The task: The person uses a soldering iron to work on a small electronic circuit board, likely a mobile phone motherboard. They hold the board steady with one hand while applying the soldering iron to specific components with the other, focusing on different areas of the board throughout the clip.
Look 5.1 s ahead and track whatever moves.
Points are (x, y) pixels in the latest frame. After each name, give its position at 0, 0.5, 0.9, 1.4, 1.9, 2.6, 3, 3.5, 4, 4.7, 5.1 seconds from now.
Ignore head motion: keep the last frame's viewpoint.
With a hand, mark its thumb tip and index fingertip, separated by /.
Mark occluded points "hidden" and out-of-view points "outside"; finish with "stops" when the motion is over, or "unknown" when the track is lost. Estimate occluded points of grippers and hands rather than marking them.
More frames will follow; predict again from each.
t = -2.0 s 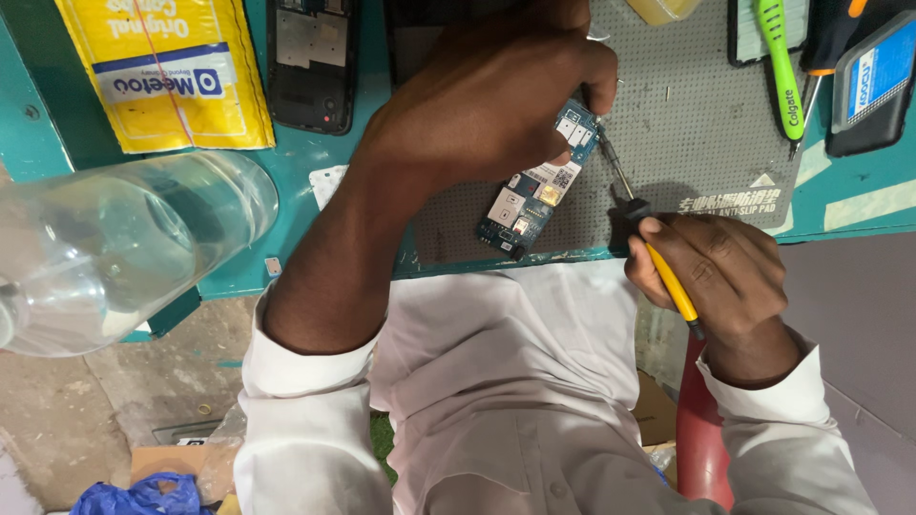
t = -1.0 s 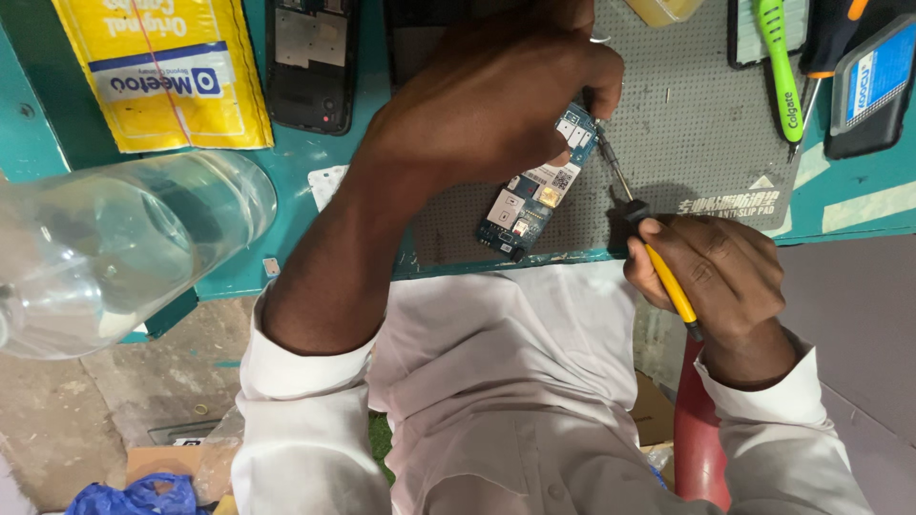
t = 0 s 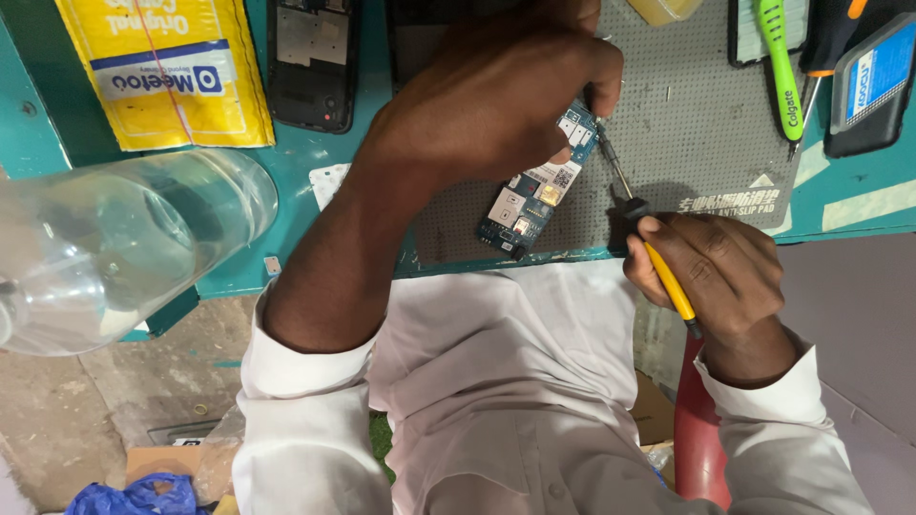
left hand: (563, 142)/(589, 103) (563, 150)/(591, 94) (565, 150)/(586, 92) (565, 150)/(586, 93) (557, 146)/(581, 93) (562, 154)/(572, 98) (560, 146)/(574, 94) (557, 144)/(562, 103) (547, 126)/(566, 104) (553, 134)/(569, 101) (578, 139)/(582, 93)

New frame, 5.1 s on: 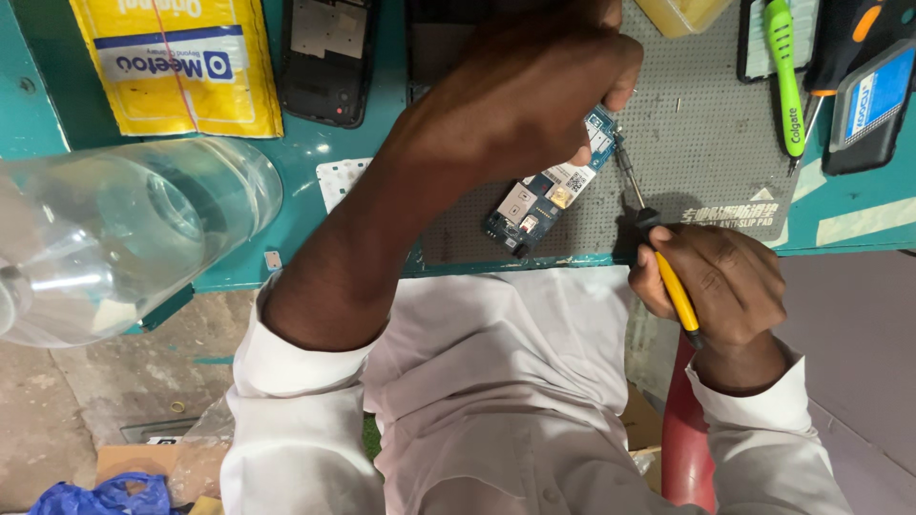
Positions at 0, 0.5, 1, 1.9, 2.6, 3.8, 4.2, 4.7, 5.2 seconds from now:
yellow-handled soldering iron: (655, 245) (691, 252) (705, 251) (686, 252) (694, 264) (659, 260) stops
blue phone circuit board: (555, 182) (553, 173) (578, 169) (601, 138) (578, 150) (587, 155) stops
left hand: (592, 142)/(601, 97) (557, 115)/(572, 80) (588, 136)/(617, 69) (580, 138)/(629, 77) (552, 149)/(600, 86) (559, 162)/(617, 86) (565, 166)/(622, 85) (566, 164)/(613, 97) (565, 167)/(619, 88)
right hand: (647, 242)/(666, 238) (679, 252)/(699, 238) (685, 260)/(716, 246) (652, 258)/(698, 246) (659, 259)/(700, 248) (646, 254)/(666, 249) stops

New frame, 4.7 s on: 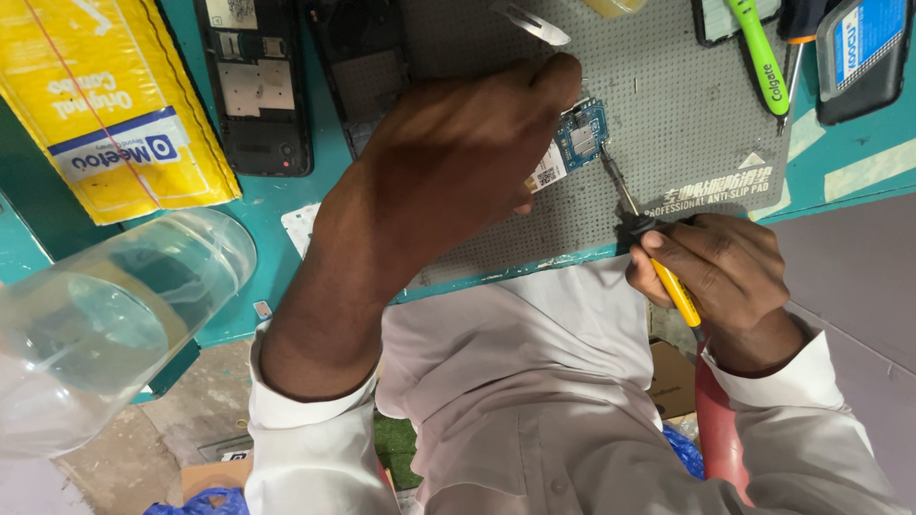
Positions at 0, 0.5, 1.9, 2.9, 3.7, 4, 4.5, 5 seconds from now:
left hand: (525, 171)/(551, 102) (524, 175)/(553, 92) (529, 172)/(564, 87) (532, 171)/(562, 90) (531, 171)/(561, 88) (530, 168)/(557, 94) stops

